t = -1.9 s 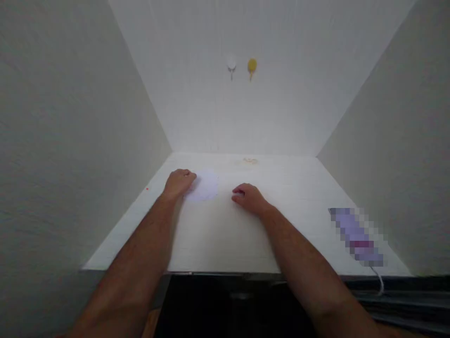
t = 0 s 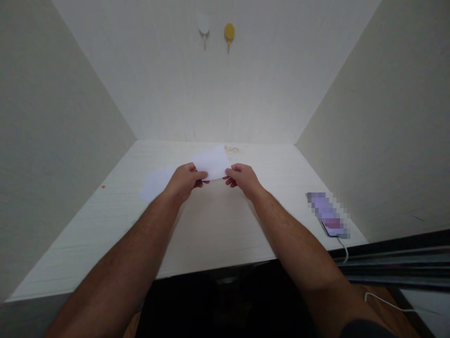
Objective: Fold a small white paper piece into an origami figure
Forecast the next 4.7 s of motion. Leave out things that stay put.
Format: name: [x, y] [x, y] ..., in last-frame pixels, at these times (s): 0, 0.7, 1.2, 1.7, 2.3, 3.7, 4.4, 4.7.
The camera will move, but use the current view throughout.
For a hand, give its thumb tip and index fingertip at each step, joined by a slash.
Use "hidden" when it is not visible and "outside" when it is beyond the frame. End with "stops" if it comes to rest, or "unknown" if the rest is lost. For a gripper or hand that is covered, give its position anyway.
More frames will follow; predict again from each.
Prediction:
small white paper sheet: [212, 164] [213, 169] [215, 170] [219, 167] [223, 167] [220, 174] [228, 196] [229, 200]
left hand: [211, 174]/[207, 171] [204, 169]/[199, 176] [205, 169]/[198, 178] [209, 173]/[207, 177] [217, 175]/[210, 167] [211, 171]/[207, 176] [220, 184]/[214, 189] [225, 187]/[217, 193]
right hand: [224, 170]/[227, 173] [237, 173]/[236, 160] [229, 183]/[226, 176] [228, 176]/[228, 173] [232, 169]/[235, 173] [228, 177]/[231, 176] [222, 183]/[224, 182] [223, 187]/[225, 186]

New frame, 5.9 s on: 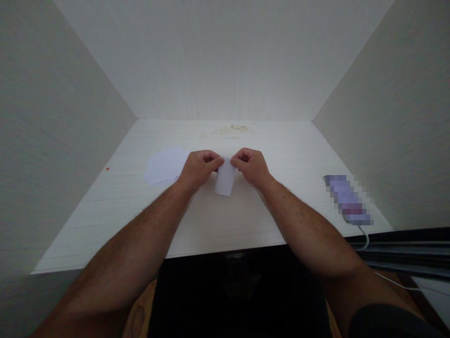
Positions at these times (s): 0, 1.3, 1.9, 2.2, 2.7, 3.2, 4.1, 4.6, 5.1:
small white paper sheet: [226, 177] [227, 177] [226, 180] [228, 173] [232, 165] [230, 168] [228, 168] [228, 166] [225, 163]
left hand: [226, 160]/[223, 164] [230, 164]/[225, 171] [230, 167]/[225, 174] [227, 165]/[222, 171] [220, 161]/[217, 168] [225, 162]/[223, 167] [221, 161]/[221, 165] [217, 160]/[219, 161] [216, 156]/[216, 157]
right hand: [231, 160]/[234, 163] [227, 162]/[231, 164] [230, 160]/[233, 165] [233, 155]/[236, 160] [243, 148]/[244, 152] [234, 152]/[237, 156] [233, 158]/[231, 160] [234, 156]/[236, 159] [236, 155]/[239, 157]

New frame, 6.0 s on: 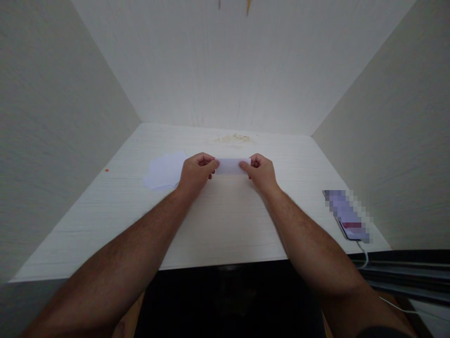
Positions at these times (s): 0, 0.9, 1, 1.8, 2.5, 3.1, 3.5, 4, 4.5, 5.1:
small white paper sheet: [231, 166] [232, 169] [233, 169] [234, 172] [233, 172] [229, 175] [231, 173] stops
left hand: [219, 162]/[216, 165] [229, 168]/[226, 169] [231, 168]/[226, 170] [233, 171]/[229, 172] [230, 170]/[227, 172] [224, 170]/[225, 171] [226, 169]/[225, 171] [226, 168]/[223, 171] stops
right hand: [240, 163]/[248, 167] [236, 165]/[241, 167] [236, 166]/[241, 162] [235, 167]/[238, 161] [233, 168]/[237, 161] [233, 173]/[235, 173] [230, 171]/[235, 164] [232, 165]/[234, 167] [236, 163]/[233, 164] [234, 166]/[236, 171]

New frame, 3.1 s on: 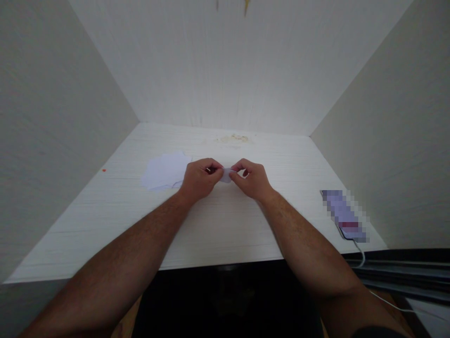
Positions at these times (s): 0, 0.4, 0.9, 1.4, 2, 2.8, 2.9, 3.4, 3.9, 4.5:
small white paper sheet: [227, 176] [229, 173] [230, 172] [230, 172] [228, 171] [225, 167] [227, 166] [228, 170] [224, 182] [223, 177]
left hand: [222, 170]/[223, 171] [225, 169]/[223, 171] [224, 168]/[221, 171] [225, 168]/[221, 171] [222, 168]/[219, 171] [218, 165]/[215, 167] [219, 165]/[216, 167] [220, 166]/[221, 168] [230, 171]/[227, 174] [223, 163]/[227, 168]
right hand: [231, 173]/[233, 173] [228, 172]/[233, 164] [230, 165]/[232, 167] [234, 163]/[231, 164] [233, 167]/[235, 171] [231, 170]/[234, 178] [232, 171]/[235, 177] [233, 169]/[236, 176] [226, 176]/[230, 184] [228, 173]/[236, 182]

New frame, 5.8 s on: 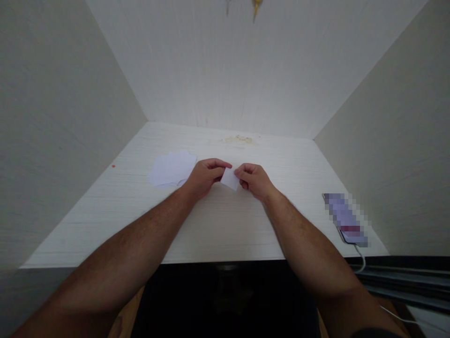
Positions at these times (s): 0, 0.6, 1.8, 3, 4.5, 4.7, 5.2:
left hand: [228, 171]/[230, 167] [228, 169]/[228, 169] [226, 173]/[225, 176] [226, 171]/[223, 172] [232, 174]/[227, 175] stops
right hand: [234, 170]/[238, 177] [235, 171]/[233, 171] [235, 173]/[229, 173] [238, 177]/[231, 173] [233, 177]/[231, 177] [232, 178]/[231, 177] [232, 173]/[235, 175]

